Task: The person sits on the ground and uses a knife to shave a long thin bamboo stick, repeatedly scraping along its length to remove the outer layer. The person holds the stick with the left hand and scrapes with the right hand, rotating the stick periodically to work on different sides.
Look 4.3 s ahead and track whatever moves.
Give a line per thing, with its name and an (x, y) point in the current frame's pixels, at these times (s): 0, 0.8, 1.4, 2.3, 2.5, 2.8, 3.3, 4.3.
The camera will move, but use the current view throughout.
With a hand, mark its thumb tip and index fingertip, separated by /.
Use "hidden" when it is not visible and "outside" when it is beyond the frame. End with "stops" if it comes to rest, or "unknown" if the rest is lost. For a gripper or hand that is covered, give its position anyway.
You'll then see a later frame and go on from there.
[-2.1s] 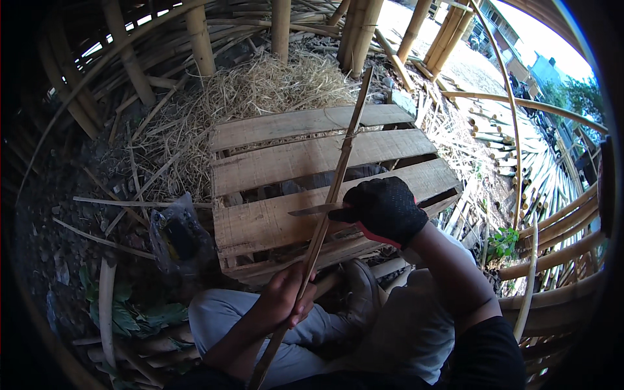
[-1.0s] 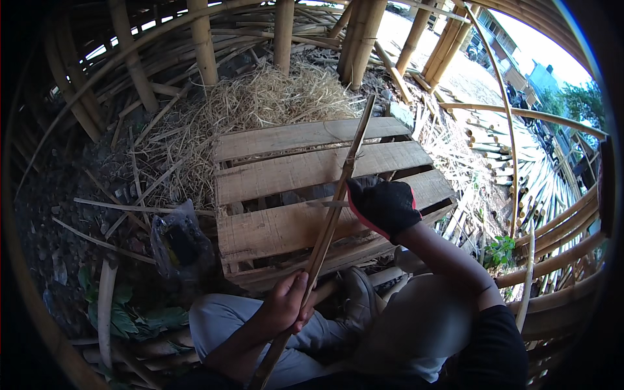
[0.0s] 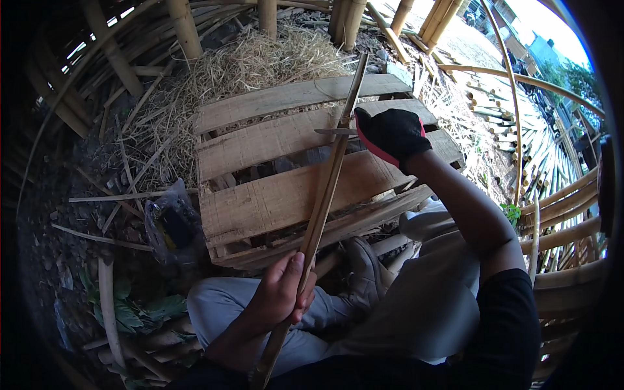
long thin bamboo stick: (321, 210) (314, 210) (314, 209) (319, 205) (319, 210) (315, 216) (313, 215) (312, 220)
small knife: (344, 132) (307, 232) (319, 195) (314, 228) (316, 226) (346, 145) (335, 146) (339, 122)
right hand: (355, 119)/(376, 141) (319, 198)/(334, 202) (332, 197)/(342, 185) (333, 199)/(342, 199) (334, 195)/(351, 204) (358, 133)/(373, 151) (346, 133)/(367, 153) (346, 117)/(366, 140)

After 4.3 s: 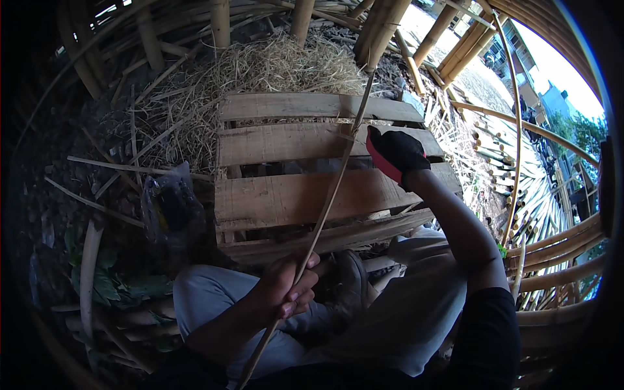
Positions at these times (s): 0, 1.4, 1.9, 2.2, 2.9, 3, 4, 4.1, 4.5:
long thin bamboo stick: (320, 224) (325, 223) (328, 217) (329, 218) (301, 188) (298, 189) (315, 194) (314, 196) (322, 202)
small knife: (357, 139) (378, 116) (363, 138) (372, 150) (389, 111) (369, 130) (379, 105) (360, 111) (302, 235)
left hand: (307, 256)/(311, 267) (311, 260)/(314, 270) (309, 259)/(315, 278) (310, 259)/(316, 278) (283, 249)/(297, 264) (280, 248)/(296, 262) (293, 249)/(307, 264) (295, 249)/(308, 264) (300, 251)/(312, 268)
right hand: (364, 136)/(377, 161) (386, 115)/(394, 139) (378, 136)/(390, 163) (383, 145)/(389, 167) (396, 128)/(399, 121) (381, 143)/(377, 124) (381, 122)/(391, 125) (372, 128)/(380, 132) (324, 229)/(321, 217)

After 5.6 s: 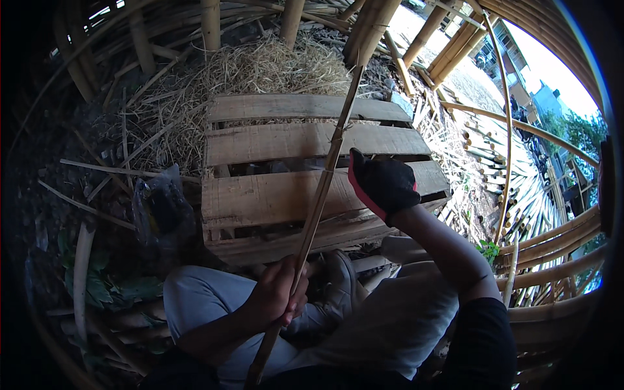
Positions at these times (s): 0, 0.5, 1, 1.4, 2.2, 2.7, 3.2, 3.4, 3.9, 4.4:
long thin bamboo stick: (313, 219) (325, 219) (324, 221) (335, 205) (334, 210) (324, 203) (324, 209) (318, 212) (313, 218) (315, 222)
small knife: (338, 171) (317, 222) (328, 190) (320, 230) (347, 175) (312, 221) (305, 232) (306, 239) (320, 218) (353, 155)
left hand: (294, 256)/(308, 276) (304, 258)/(309, 278) (303, 262)/(309, 280) (305, 263)/(311, 283) (302, 261)/(312, 283) (293, 248)/(301, 269) (292, 255)/(300, 269) (291, 256)/(298, 264) (294, 251)/(301, 260) (298, 258)/(301, 267)
right hand: (348, 173)/(355, 179) (333, 193)/(355, 208) (344, 187)/(362, 200) (339, 198)/(358, 209) (355, 180)/(368, 190) (327, 232)/(335, 221) (328, 246)/(318, 235) (322, 235)/(331, 226) (331, 206)/(339, 201) (354, 159)/(369, 161)

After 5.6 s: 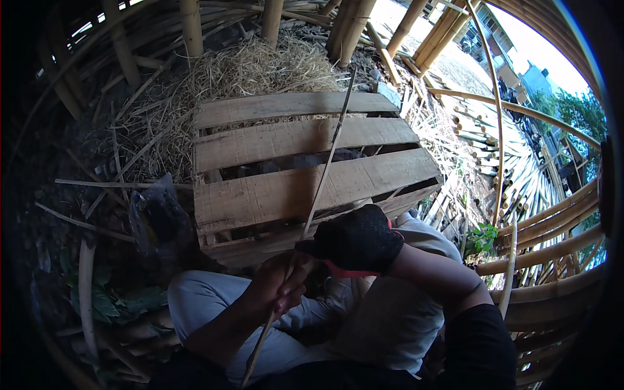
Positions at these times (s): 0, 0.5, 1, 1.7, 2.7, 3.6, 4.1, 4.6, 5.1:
small knife: (291, 245) (292, 216) (304, 204) (303, 211) (334, 137) (321, 145) (311, 174) (322, 167) (306, 198)
left hand: (296, 251)/(304, 265) (291, 247)/(301, 265) (289, 245)/(301, 267) (291, 243)/(300, 259) (286, 242)/(294, 261) (289, 249)/(296, 266) (291, 249)/(299, 267) stops
right hand: (312, 255)/(311, 249) (318, 213)/(322, 209) (327, 181)/(343, 193) (313, 188)/(336, 205) (343, 132)/(361, 159) (336, 138)/(352, 159) (325, 167)/(339, 181) (335, 166)/(354, 187) (331, 175)/(348, 191)

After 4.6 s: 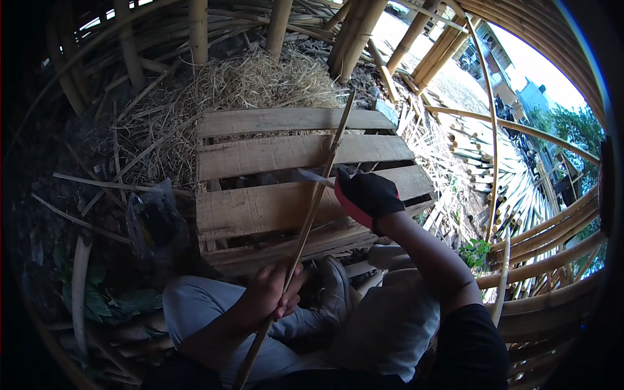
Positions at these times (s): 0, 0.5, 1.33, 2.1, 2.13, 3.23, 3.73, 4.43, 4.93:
long thin bamboo stick: (305, 230) (308, 233) (307, 231) (310, 227) (311, 227) (321, 221) (322, 216) (325, 208) (326, 213)
small knife: (324, 180) (307, 210) (327, 176) (345, 146) (343, 146) (344, 124) (348, 116) (354, 107) (355, 124)
left hand: (291, 258)/(300, 275) (294, 257)/(303, 275) (293, 261)/(300, 276) (296, 258)/(300, 276) (295, 258)/(300, 275) (298, 269)/(310, 273) stops
right hand: (337, 180)/(353, 201) (332, 189)/(348, 205) (338, 167)/(352, 184) (353, 149)/(364, 170) (359, 142)/(368, 165) (344, 137)/(350, 143) (346, 135)/(345, 147) (349, 121)/(355, 133) (340, 127)/(344, 141)

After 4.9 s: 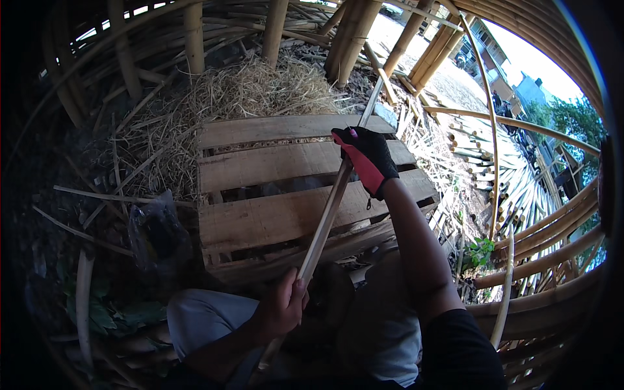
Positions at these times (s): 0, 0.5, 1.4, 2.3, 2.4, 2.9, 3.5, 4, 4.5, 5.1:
long thin bamboo stick: (327, 222) (320, 230) (306, 237) (312, 231) (314, 230) (310, 238) (315, 234) (310, 231) (305, 238) (313, 222)
small knife: (352, 132) (352, 118) (341, 151) (340, 150) (341, 151) (331, 143) (352, 130) (301, 204) (312, 202) (299, 218)
left hand: (303, 280)/(309, 285) (294, 270)/(311, 280) (292, 268)/(294, 279) (295, 269)/(301, 288) (296, 265)/(302, 288) (294, 269)/(299, 280) (300, 262)/(306, 279) (291, 261)/(302, 282) (291, 261)/(303, 281) (298, 270)/(309, 284)
right hand: (337, 135)/(342, 148) (346, 136)/(345, 146) (352, 133)/(363, 164) (347, 135)/(358, 164) (348, 136)/(359, 163) (338, 131)/(352, 158) (362, 121)/(373, 136) (320, 208)/(326, 209) (325, 196)/(339, 199) (321, 245)/(299, 229)

